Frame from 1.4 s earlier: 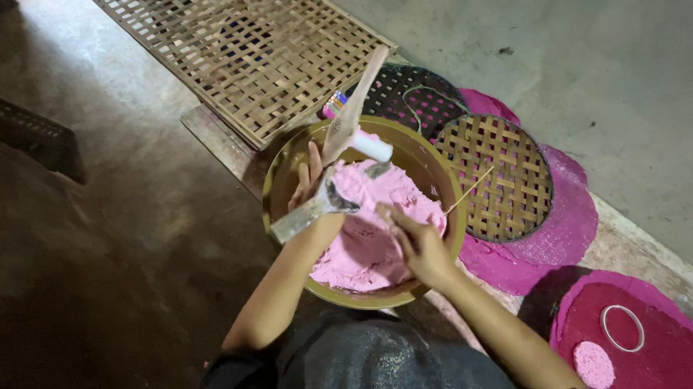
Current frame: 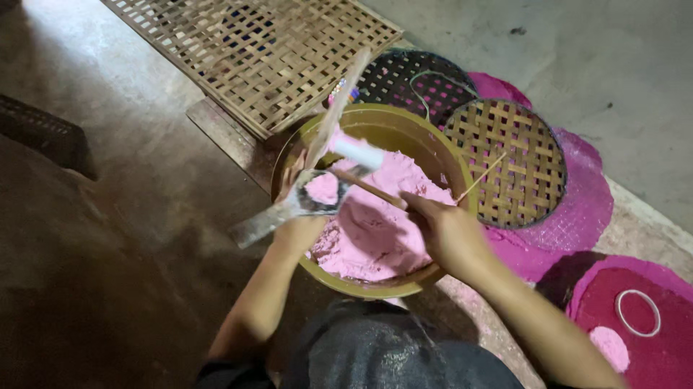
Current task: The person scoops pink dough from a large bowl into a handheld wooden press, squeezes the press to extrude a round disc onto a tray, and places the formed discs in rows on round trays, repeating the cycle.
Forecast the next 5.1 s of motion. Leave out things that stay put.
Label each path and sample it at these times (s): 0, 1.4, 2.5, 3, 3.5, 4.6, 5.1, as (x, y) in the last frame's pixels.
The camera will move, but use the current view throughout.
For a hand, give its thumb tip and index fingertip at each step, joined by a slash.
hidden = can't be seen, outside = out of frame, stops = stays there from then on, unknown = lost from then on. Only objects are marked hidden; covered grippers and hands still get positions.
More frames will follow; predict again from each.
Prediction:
wooden dough press with brass barrel: (323, 175) outside outside outside outside (656, 340) (666, 343)
long flat spatula: (370, 189) (396, 240) stops
white ring mould: (638, 313) (638, 313) (615, 338) (626, 350) stops
left hand: (339, 193)/(319, 156) outside (590, 353)/(606, 345) (653, 279)/outside (659, 294)/(683, 284) (615, 250)/(627, 258) (623, 256)/(637, 268)
right hand: (410, 214)/(403, 190) outside outside outside outside outside outside

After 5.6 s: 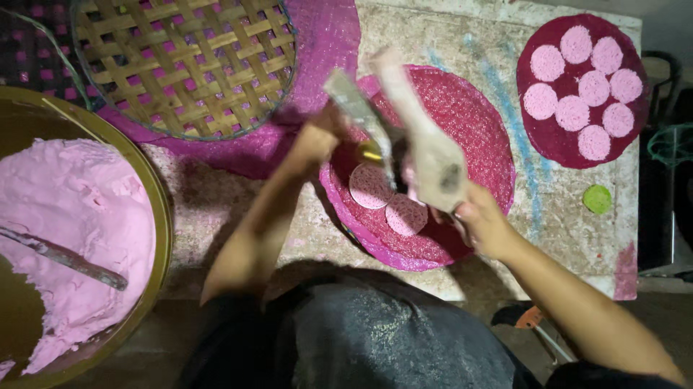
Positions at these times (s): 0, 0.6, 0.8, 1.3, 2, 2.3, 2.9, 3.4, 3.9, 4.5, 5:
wooden dough press with brass barrel: (412, 157) (526, 159) (510, 153) (414, 114) (403, 103) (410, 115) (405, 94) (500, 117) (599, 185) (375, 378) outside
white ring mould: (371, 186) (390, 147) (392, 139) (394, 139) (394, 139) (394, 139) (394, 139) (394, 139) (442, 108) (429, 99) (429, 99)
left hand: (354, 121)/(366, 113) (385, 176)/(390, 104) (401, 156)/(398, 98) (313, 40)/(346, 55) (320, 29)/(342, 49) (337, 50)/(354, 67) (325, 19)/(354, 38) (405, 167)/(379, 101) (475, 143)/(471, 49) (334, 343)/(345, 330) outside
right hand: (461, 203)/(431, 198) (561, 217)/(497, 183) (548, 205)/(491, 181) (455, 127)/(462, 166) (434, 123)/(440, 126) (442, 126)/(452, 158) (443, 114)/(444, 117) (545, 177)/(506, 170) (589, 245)/(550, 223) outside/(418, 369) (204, 330)/(174, 315)

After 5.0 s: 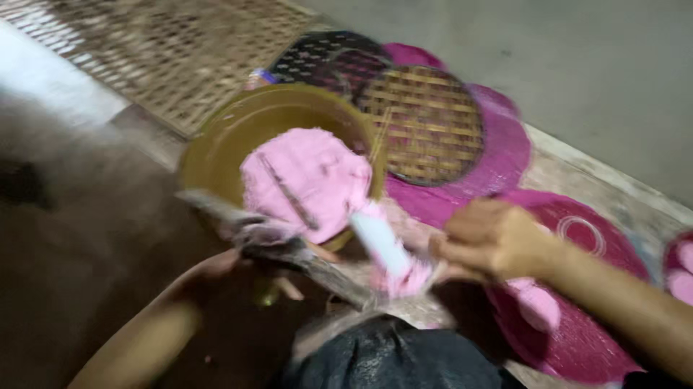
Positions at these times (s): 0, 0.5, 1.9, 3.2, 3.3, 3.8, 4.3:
wooden dough press with brass barrel: (325, 265) (188, 178) (246, 177) (253, 146) (248, 151) (273, 188) (278, 189)
long flat spatula: (287, 191) (287, 192) (320, 164) (293, 175) (316, 183) (316, 189) (350, 185)
left hand: (287, 273)/(312, 266) (215, 193)/(214, 195) (265, 181)/(237, 149) (271, 162)/(254, 138) (258, 156)/(241, 138) (284, 192)/(279, 173) (273, 211)/(275, 168)
right hand: (440, 269)/(433, 248) (279, 198)/(288, 185) (339, 163)/(334, 172) (317, 190)/(298, 167) (339, 188)/(324, 178) (342, 191)/(339, 181) (318, 200)/(315, 192)

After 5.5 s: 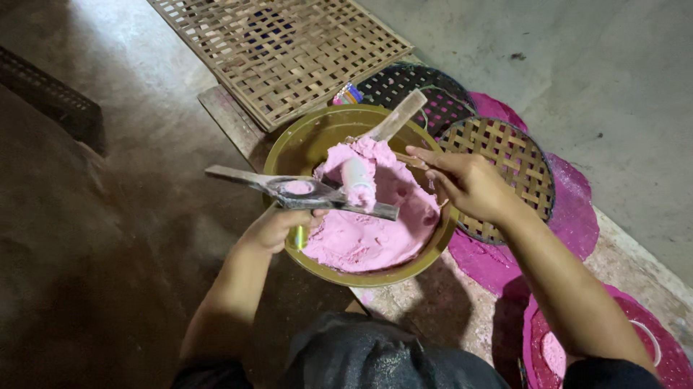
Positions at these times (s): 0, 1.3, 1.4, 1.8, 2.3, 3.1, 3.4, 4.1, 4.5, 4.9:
wooden dough press with brass barrel: (323, 186) (272, 156) (312, 172) (477, 304) outside outside outside outside outside outside
long flat spatula: (409, 160) (351, 196) (353, 192) (345, 197) stops
round red mesh tray with pink rim: (606, 346) (606, 346) (606, 346) (606, 346) (606, 346) outside (596, 385) (601, 367) (627, 363) (627, 363)
left hand: (318, 218)/(319, 210) (298, 183)/(301, 184) (318, 210)/(328, 200) (449, 327)/(447, 302) outside (536, 303)/(538, 292) (515, 331)/(508, 297) (528, 358)/(517, 323) (616, 343)/(619, 323) (630, 321)/(654, 324)
right hand: (435, 173)/(417, 148) (354, 199)/(346, 188) (368, 188)/(366, 159) (584, 319)/(582, 240) outside outside outside outside outside outside

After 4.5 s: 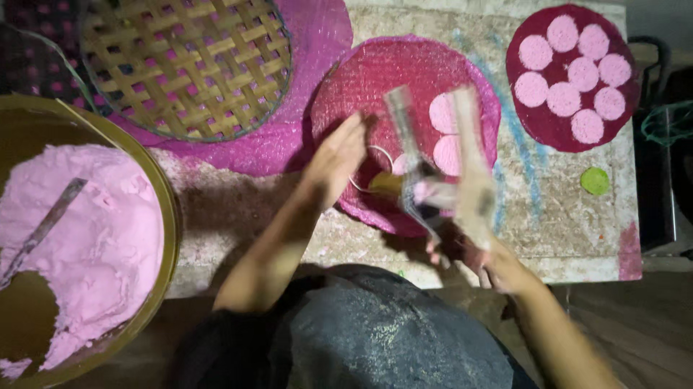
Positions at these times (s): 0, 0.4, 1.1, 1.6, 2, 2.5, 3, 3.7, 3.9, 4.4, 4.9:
wooden dough press with brass barrel: (442, 189) (421, 179) (380, 154) (373, 138) (393, 134) (378, 138) (473, 133) (390, 139) (366, 104) (363, 104) (346, 108)
white ring mould: (370, 169) (370, 169) (370, 169) (370, 169) (370, 169) (370, 169) (367, 171) (343, 132) stops
left hand: (351, 149)/(367, 105) (344, 116)/(361, 100) (293, 92)/(307, 94) (293, 63)/(308, 73) (312, 78)/(325, 80) (297, 58)/(329, 59) (365, 199)/(370, 134) (291, 66)/(344, 47) (246, 34)/(283, 51) (265, 45)/(289, 65) (249, 44)/(276, 64)
right hand: (481, 257)/(429, 240) (485, 203)/(449, 222) (425, 166)/(426, 210) (414, 162)/(416, 187) (428, 159)/(437, 189) (424, 159)/(415, 166) (509, 183)/(468, 155) (441, 154)/(425, 184) (406, 118)/(415, 150) (394, 114)/(418, 132) (377, 116)/(386, 125)

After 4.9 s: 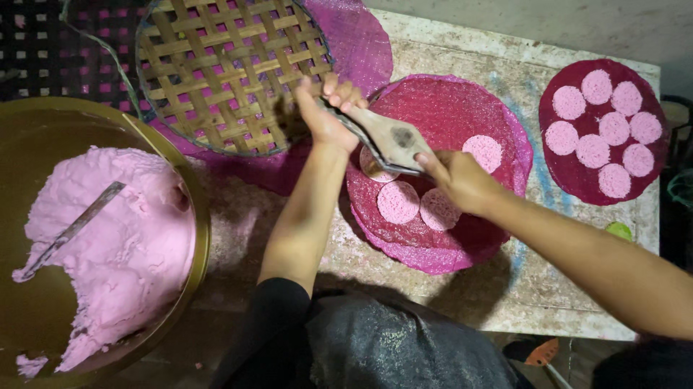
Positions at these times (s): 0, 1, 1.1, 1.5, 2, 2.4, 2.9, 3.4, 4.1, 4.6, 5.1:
wooden dough press with brass barrel: (388, 140) (443, 121) (462, 131) (558, 211) (426, 333) outside (63, 364) outside outside outside (12, 272)
long flat spatula: (74, 228) (74, 228) (74, 228) (74, 228) (74, 228) (74, 228) (74, 228) (50, 219) (107, 248) (96, 222) (49, 250)
white ring mould: (380, 162) (377, 160) (376, 161) (416, 157) (429, 157) stops
left hand: (305, 71)/(327, 93) (370, 176)/(374, 115) (372, 190)/(381, 125) (402, 181)/(432, 118) (430, 315)/(430, 310) outside/(307, 384) outside/(95, 359) outside outside outside (50, 277)/(3, 247)
right hand: (419, 152)/(422, 160) (480, 171)/(447, 165) (495, 183)/(463, 179) (565, 262)/(525, 265) (468, 362)/(497, 325) outside (149, 229)/(102, 251) (15, 244)/(15, 223) (108, 256)/(108, 252) (81, 234)/(99, 236) (64, 258)/(34, 257)

